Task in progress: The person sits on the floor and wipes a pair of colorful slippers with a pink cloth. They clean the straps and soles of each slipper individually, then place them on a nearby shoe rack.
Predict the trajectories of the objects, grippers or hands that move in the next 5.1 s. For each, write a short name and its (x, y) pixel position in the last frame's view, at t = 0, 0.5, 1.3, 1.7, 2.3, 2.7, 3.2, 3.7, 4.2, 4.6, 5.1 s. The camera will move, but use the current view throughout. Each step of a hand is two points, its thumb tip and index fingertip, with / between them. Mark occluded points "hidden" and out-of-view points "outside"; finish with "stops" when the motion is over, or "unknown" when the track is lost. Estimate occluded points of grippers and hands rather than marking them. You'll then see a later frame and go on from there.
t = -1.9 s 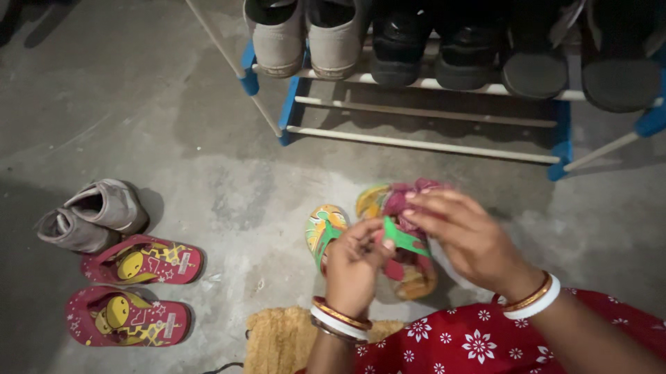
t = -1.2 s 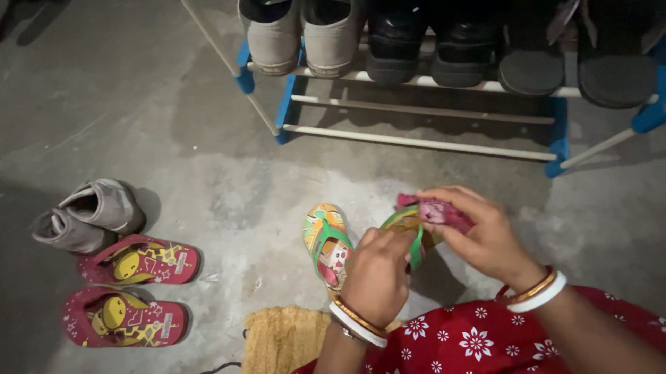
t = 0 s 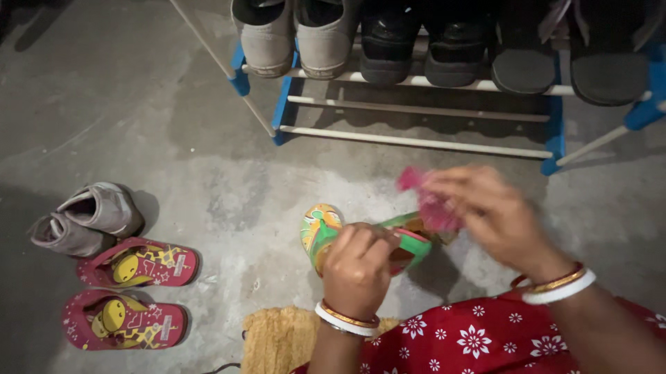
yellow slipper with green straps: (401, 241) (394, 231) (387, 223) (391, 224) (370, 212) (381, 209) (344, 201) (353, 204) (353, 203) (341, 201) (337, 201)
pink cloth: (432, 199) (444, 182) (422, 189) (410, 202) (410, 227) (418, 211) (396, 228) (408, 208) (414, 223) (391, 229) (406, 235)
left hand: (390, 242)/(392, 242) (372, 241)/(382, 232) (364, 228)/(357, 224) (367, 230)/(362, 226) (355, 229)/(336, 214) (386, 234)/(368, 207) (344, 225)/(324, 205) (352, 228)/(334, 203) (356, 226)/(336, 207) (345, 220)/(324, 206) (339, 221)/(318, 204)
right hand: (451, 213)/(428, 193) (460, 200)/(444, 179) (441, 210)/(414, 186) (430, 223)/(417, 190) (431, 237)/(413, 210) (407, 244)/(391, 219) (426, 244)/(397, 228) (441, 222)/(414, 208) (435, 225)/(409, 201) (411, 242)/(388, 218) (418, 247)/(399, 225)

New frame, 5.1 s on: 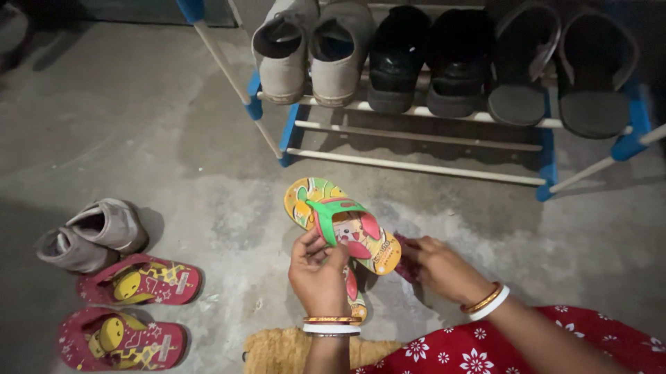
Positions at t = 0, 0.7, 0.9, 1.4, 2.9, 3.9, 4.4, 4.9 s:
yellow slipper with green straps: (342, 224) (383, 243) (395, 242) (456, 192) (497, 177) (522, 174) stops
yellow slipper with green straps: (352, 286) (352, 286) (352, 286) (352, 286) (352, 286) (352, 286) (352, 286) (317, 300)
left hand: (343, 243)/(323, 226) (377, 256)/(362, 234) (386, 255)/(373, 229) (451, 217)/(427, 197) (482, 193)/(472, 183) (416, 225)/(398, 191) (350, 251)/(327, 227) (329, 265)/(309, 249)
right hand: (418, 271)/(400, 249) (419, 264)/(413, 248) (425, 261)/(423, 252) (479, 210)/(475, 214) (506, 203)/(516, 190) (498, 205)/(523, 177) (428, 249)/(439, 211) (407, 281)/(395, 251)

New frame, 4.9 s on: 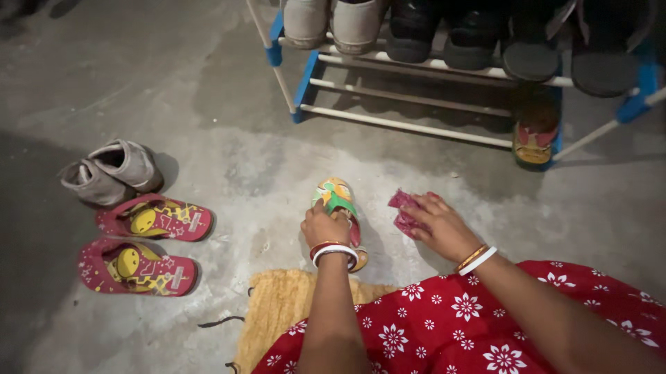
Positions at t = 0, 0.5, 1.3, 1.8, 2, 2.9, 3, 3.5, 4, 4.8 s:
yellow slipper with green straps: (339, 216) (365, 206) (362, 183) (380, 208) (377, 206) (383, 207) (384, 199) (365, 181) (374, 198) (387, 217)
pink cloth: (409, 213) (436, 186) (428, 176) (416, 184) (421, 173) (391, 192) (401, 191) (385, 192) (402, 181) (404, 178)
left hand: (339, 215)/(320, 200) (359, 198)/(352, 192) (369, 191)/(364, 171) (382, 203)/(384, 190) (378, 205)/(382, 194) (355, 178)/(388, 184) (340, 176)/(371, 182) (328, 178)/(380, 177) (351, 171)/(386, 187) (385, 208)/(383, 200)
right hand: (413, 233)/(404, 205) (441, 197)/(435, 170) (436, 188)/(428, 167) (424, 209)/(404, 199) (436, 195)/(424, 183) (412, 215)/(392, 189) (420, 208)/(401, 184) (398, 224)/(384, 194) (422, 209)/(402, 190) (414, 208)/(395, 194)

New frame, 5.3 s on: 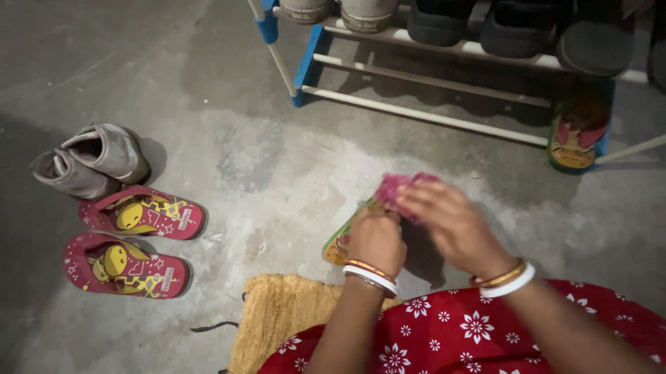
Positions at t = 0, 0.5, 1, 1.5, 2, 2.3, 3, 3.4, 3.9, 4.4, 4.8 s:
yellow slipper with green straps: (356, 229) (375, 229) (374, 232) (375, 228) (374, 225) (383, 223) (382, 223) (388, 220) (388, 220) (380, 213) (386, 212)
pink cloth: (401, 192) (402, 187) (393, 196) (397, 196) (392, 202) (421, 189) (400, 185) (406, 184) (408, 213) (399, 221) (407, 213)
left hand: (392, 230)/(397, 221) (386, 242)/(367, 221) (387, 246)/(369, 222) (390, 242)/(366, 219) (395, 235)/(364, 219) (399, 237)/(364, 227) (373, 218)/(365, 211) (378, 220)/(365, 222) (377, 220)/(365, 217) (367, 213)/(370, 219) (377, 216)/(373, 216)
right hand: (424, 216)/(403, 203) (417, 216)/(402, 190) (416, 218)/(398, 197) (425, 218)/(403, 196) (416, 225)/(398, 201) (440, 208)/(424, 184) (424, 214)/(406, 187) (429, 209)/(411, 181) (433, 228)/(409, 202) (411, 248)/(386, 227) (405, 244)/(389, 215)

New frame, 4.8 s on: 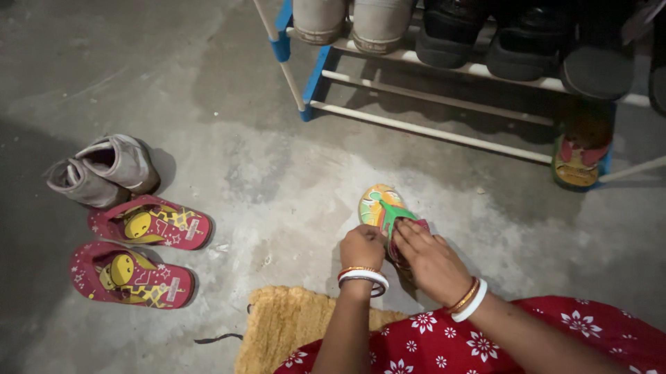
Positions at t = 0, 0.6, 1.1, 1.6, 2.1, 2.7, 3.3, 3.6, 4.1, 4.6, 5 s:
yellow slipper with green straps: (391, 229) (391, 229) (400, 231) (374, 207) (380, 172) (352, 151) (327, 151) (306, 149) (286, 142) (301, 156) (334, 157)
pink cloth: (412, 231) (414, 231) (411, 239) (399, 242) (428, 196) (417, 158) (415, 166) (323, 181) (291, 164) (353, 187) (374, 210)
left hand: (382, 233)/(379, 232) (383, 234)/(379, 233) (385, 219)/(379, 215) (371, 205)/(366, 211) (380, 191)/(379, 178) (341, 180)/(342, 160) (323, 184)/(322, 146) (321, 186)/(316, 149) (296, 180)/(325, 141) (275, 183)/(295, 133) (301, 186)/(309, 136)
right hand: (410, 261)/(394, 232) (414, 261)/(395, 232) (426, 259)/(397, 237) (425, 264)/(393, 253) (453, 232)/(418, 202) (459, 207)/(414, 138) (455, 203)/(413, 134) (376, 224)/(308, 169) (346, 221)/(275, 169) (389, 237)/(347, 201) (402, 247)/(357, 226)

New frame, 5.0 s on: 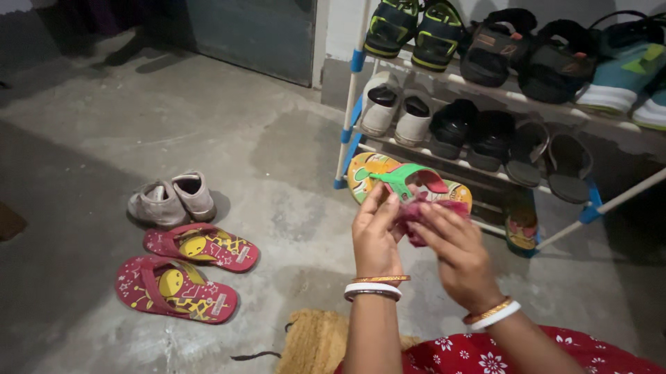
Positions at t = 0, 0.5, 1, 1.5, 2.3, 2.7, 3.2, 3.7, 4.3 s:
yellow slipper with green straps: (409, 185) (396, 189) (399, 195) (409, 208) (422, 225) (407, 220) (406, 227) (404, 217) (389, 212)
pink cloth: (427, 218) (434, 197) (427, 190) (453, 182) (432, 161) (421, 196) (399, 190) (430, 189) (440, 211)
left hand: (392, 196)/(389, 176) (390, 202)/(380, 182) (403, 204)/(403, 197) (399, 203)/(399, 196) (413, 208)/(409, 217) (379, 198)/(385, 203) (382, 204)/(386, 200) (380, 197)/(386, 203) (363, 194)/(369, 200)
right hand: (440, 244)/(418, 225) (434, 227)/(414, 201) (446, 222)/(425, 191) (474, 212)/(459, 179) (450, 194)/(439, 167) (442, 225)/(430, 200) (428, 218)/(405, 184) (451, 222)/(435, 185) (468, 235)/(446, 204)

